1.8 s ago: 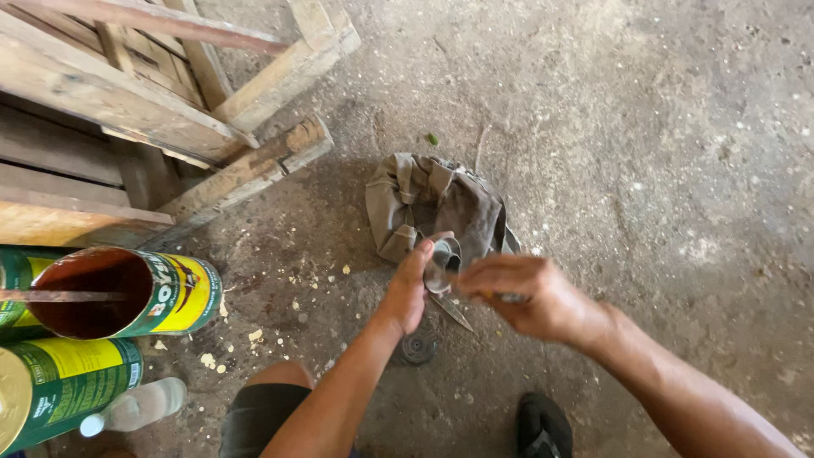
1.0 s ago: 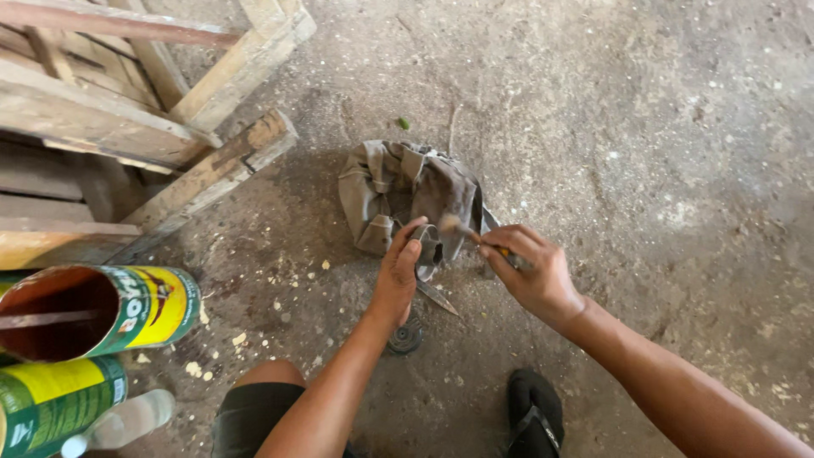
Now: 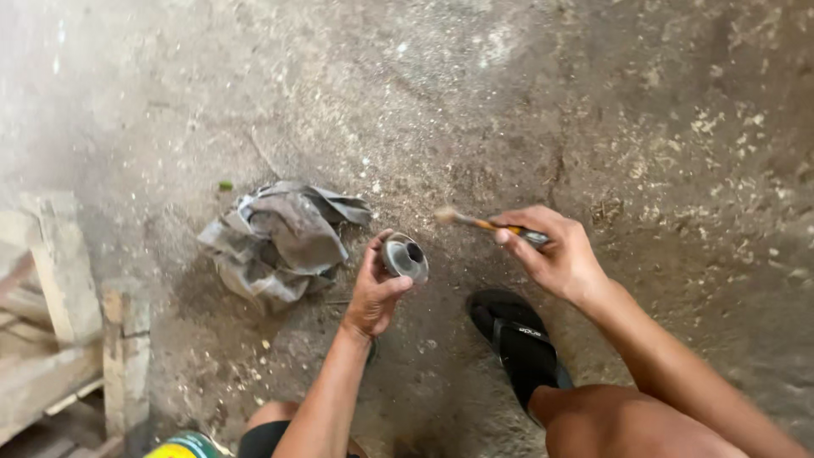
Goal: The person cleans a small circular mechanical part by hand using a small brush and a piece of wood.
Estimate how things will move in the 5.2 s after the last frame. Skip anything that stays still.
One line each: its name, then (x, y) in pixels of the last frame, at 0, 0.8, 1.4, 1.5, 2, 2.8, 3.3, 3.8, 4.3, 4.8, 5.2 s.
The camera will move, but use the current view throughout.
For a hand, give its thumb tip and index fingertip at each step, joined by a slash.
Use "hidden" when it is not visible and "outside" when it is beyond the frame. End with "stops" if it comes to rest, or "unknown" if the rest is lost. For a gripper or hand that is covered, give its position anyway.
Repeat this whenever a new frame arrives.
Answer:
round metal mechanical part: (403, 258) (414, 251) (403, 265) (394, 274) (379, 257) (380, 277) (370, 244) (368, 255) (354, 266) (367, 264) (346, 260)
small brush with orange handle: (490, 226) (454, 254) (450, 251) (445, 255) (463, 227) (427, 255) (454, 216) (431, 262) (412, 252) (404, 271) (439, 235)
left hand: (405, 284)/(391, 236) (435, 281)/(400, 225) (388, 282)/(399, 239) (362, 268)/(406, 250) (398, 287)/(371, 226) (371, 310)/(381, 244) (394, 275)/(355, 214) (367, 289)/(360, 225) (331, 251)/(378, 237) (342, 251)/(370, 235) (314, 249)/(351, 233)
right hand: (499, 238)/(499, 224) (466, 248)/(462, 256) (454, 268)/(445, 253) (456, 272)/(445, 255) (474, 223)/(466, 226) (456, 262)/(434, 262) (474, 211)/(466, 221) (456, 266)/(437, 265) (454, 258)/(442, 267) (441, 293)/(419, 294) (456, 232)/(446, 239)

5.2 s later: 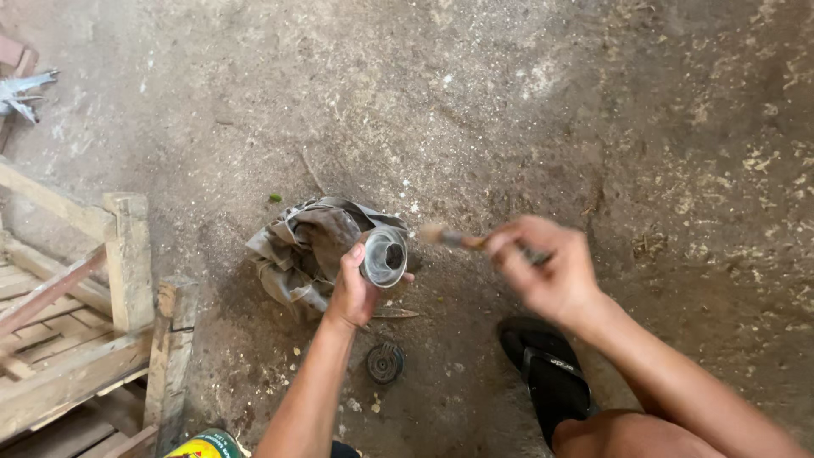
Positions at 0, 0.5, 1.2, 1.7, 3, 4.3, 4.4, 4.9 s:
round metal mechanical part: (385, 257) (395, 244) (413, 245) (405, 236) (401, 234) (429, 289) (417, 287) (420, 303)
small brush with orange handle: (477, 242) (484, 227) (483, 261) (497, 244) (471, 250) (512, 231) (508, 244) (515, 243)
left hand: (358, 243)/(392, 232) (399, 258)/(392, 230) (399, 238)/(417, 230) (397, 247)/(402, 213) (396, 247)/(401, 216) (447, 305)/(415, 269) (441, 290)/(400, 261) (437, 307)/(406, 270)
right hand: (494, 241)/(484, 246) (508, 226)/(490, 224) (495, 275)/(490, 271) (504, 234)/(503, 239) (482, 265)/(465, 260) (519, 236)/(517, 234) stops

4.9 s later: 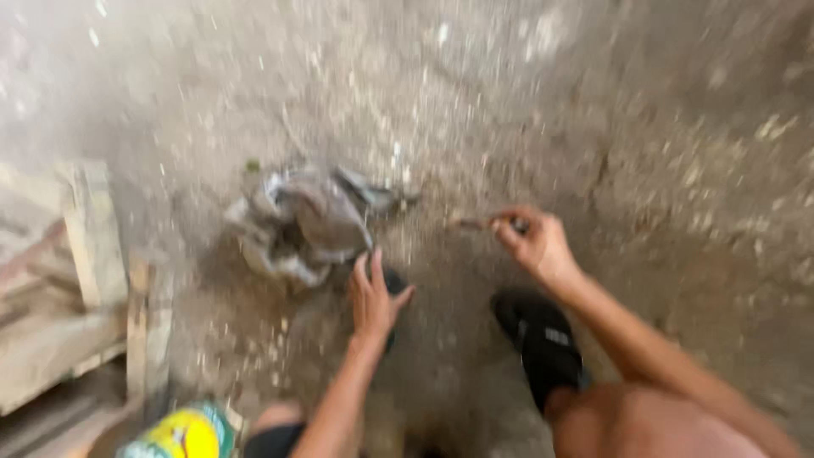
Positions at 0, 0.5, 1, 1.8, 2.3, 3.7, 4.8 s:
round metal mechanical part: (392, 285) (341, 274) (182, 362) (104, 380) (144, 351) (196, 313) (101, 397)
small brush with orange handle: (490, 224) (471, 240) (406, 266) (13, 415) outside outside (149, 367)
left hand: (410, 288)/(377, 251) (366, 278)/(324, 257) (218, 362)/(139, 354) (57, 389)/(96, 358) (99, 360)/(140, 327) (150, 328)/(183, 293) (46, 410)/(98, 352)
right hand: (497, 219)/(497, 212) (457, 258)/(458, 253) (392, 274)/(399, 271) (120, 336)/(122, 312) (71, 440)/outside (112, 322)/(118, 308) (222, 321)/(222, 311)

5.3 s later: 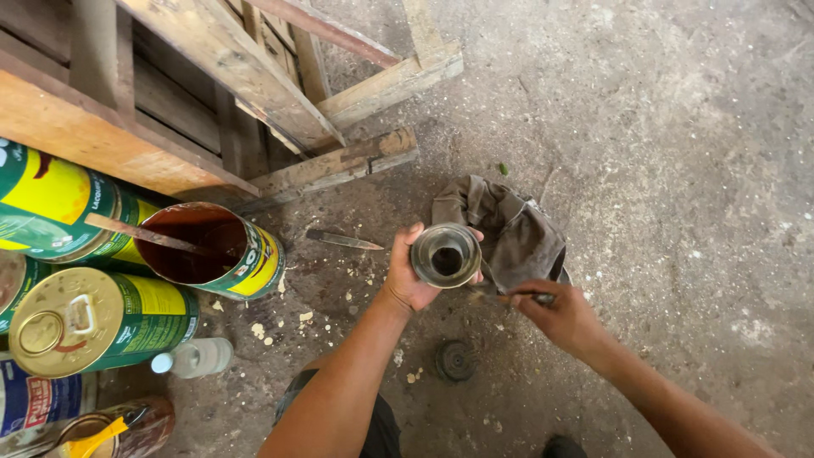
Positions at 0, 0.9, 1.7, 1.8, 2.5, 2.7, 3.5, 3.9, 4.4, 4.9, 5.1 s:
round metal mechanical part: (445, 256) (315, 223) (515, 226) (528, 239) (528, 247) (533, 249) (523, 263) (519, 256) (524, 260) (509, 236) (507, 235)
small brush with orange handle: (513, 296) hidden (518, 344) stops
flat pointed wooden scraper: (343, 239) hidden (567, 232) (612, 242) (572, 260) (586, 259) (589, 270) (606, 269) (586, 263) (566, 261) (566, 252)
left hand: (419, 222)/(479, 237) (273, 218)/(311, 177) (494, 202)/(524, 192) (505, 203)/(537, 205) (509, 219)/(539, 214) (512, 218)/(542, 215) (514, 210)/(532, 238) (509, 207)/(525, 234) (510, 217)/(532, 238) (485, 204)/(513, 205) (479, 207)/(508, 205)
right hand: (521, 305)/(513, 300) (387, 253)/(388, 247) (603, 247)/(613, 244) (610, 237)/(615, 232) (569, 253)/(565, 242) (578, 244)/(569, 236) (562, 259)/(553, 262) (564, 258)/(559, 248) (562, 259)/(553, 256) (552, 248)/(547, 247) (556, 243)/(549, 238)

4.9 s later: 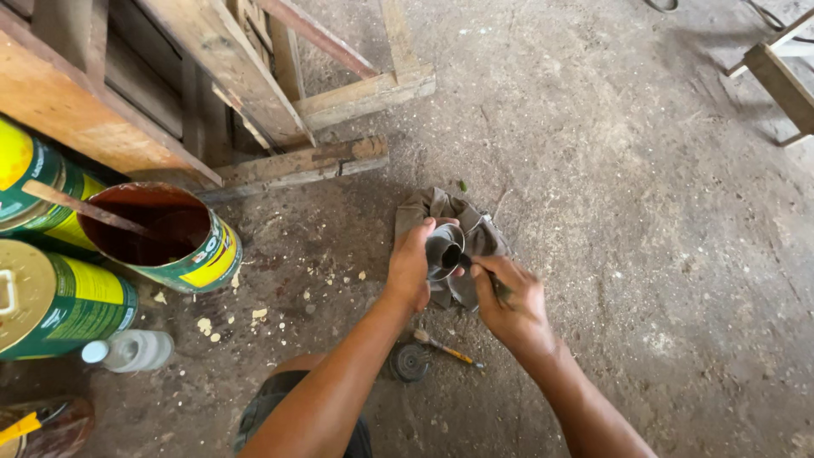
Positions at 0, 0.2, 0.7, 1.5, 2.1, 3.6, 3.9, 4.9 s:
flat pointed wooden scraper: (490, 275) (490, 268) (535, 269) (502, 282) (518, 277) (495, 271) (510, 282) (498, 275)
left hand: (425, 220)/(449, 223) (420, 222)/(445, 223) (418, 215)/(454, 218) (438, 223)/(463, 239) (435, 222)/(454, 243) (407, 218)/(444, 216) (415, 223)/(451, 225) (426, 225)/(448, 237)
right hand: (479, 261)/(476, 260) (483, 257)/(478, 253) (495, 256)/(493, 252) (468, 267)/(463, 264) (492, 260)/(487, 260) (478, 263)/(478, 248) (482, 263)/(477, 253) (481, 260)/(470, 252)

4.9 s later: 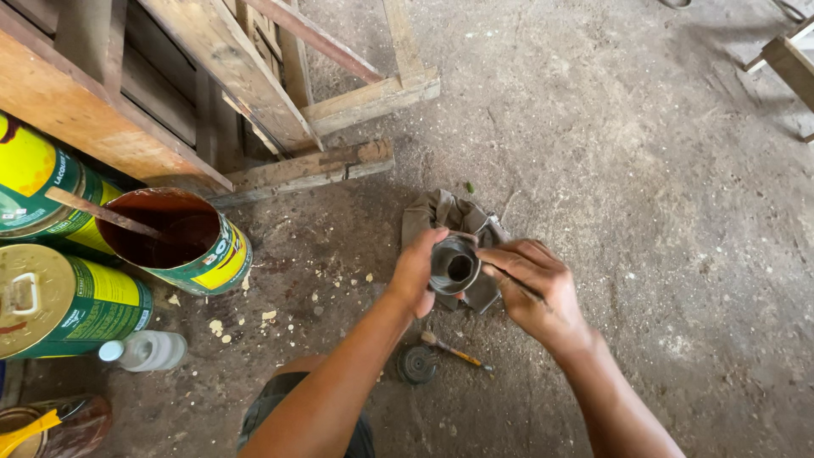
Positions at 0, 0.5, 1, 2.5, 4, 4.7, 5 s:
round metal mechanical part: (453, 265) (434, 248) (429, 236) (461, 301) (454, 309) (462, 313) (456, 301)
small brush with orange handle: (457, 352) (457, 352) (457, 352) (457, 352) (573, 318) (566, 332) (530, 343)
flat pointed wooden scraper: (510, 277) (504, 282) (526, 283) (724, 335) stops
left hand: (438, 228)/(461, 240) (409, 225)/(439, 213) (401, 219)/(430, 204) (472, 289)/(458, 268) (448, 283)/(461, 292) (460, 288)/(472, 301) (449, 271)/(471, 287)
right hand: (493, 262)/(482, 255) (482, 277)/(476, 273) (488, 274)/(480, 274) (451, 363)/(450, 355) (523, 328)/(525, 321) (514, 334)/(510, 328) (506, 338)/(497, 342)

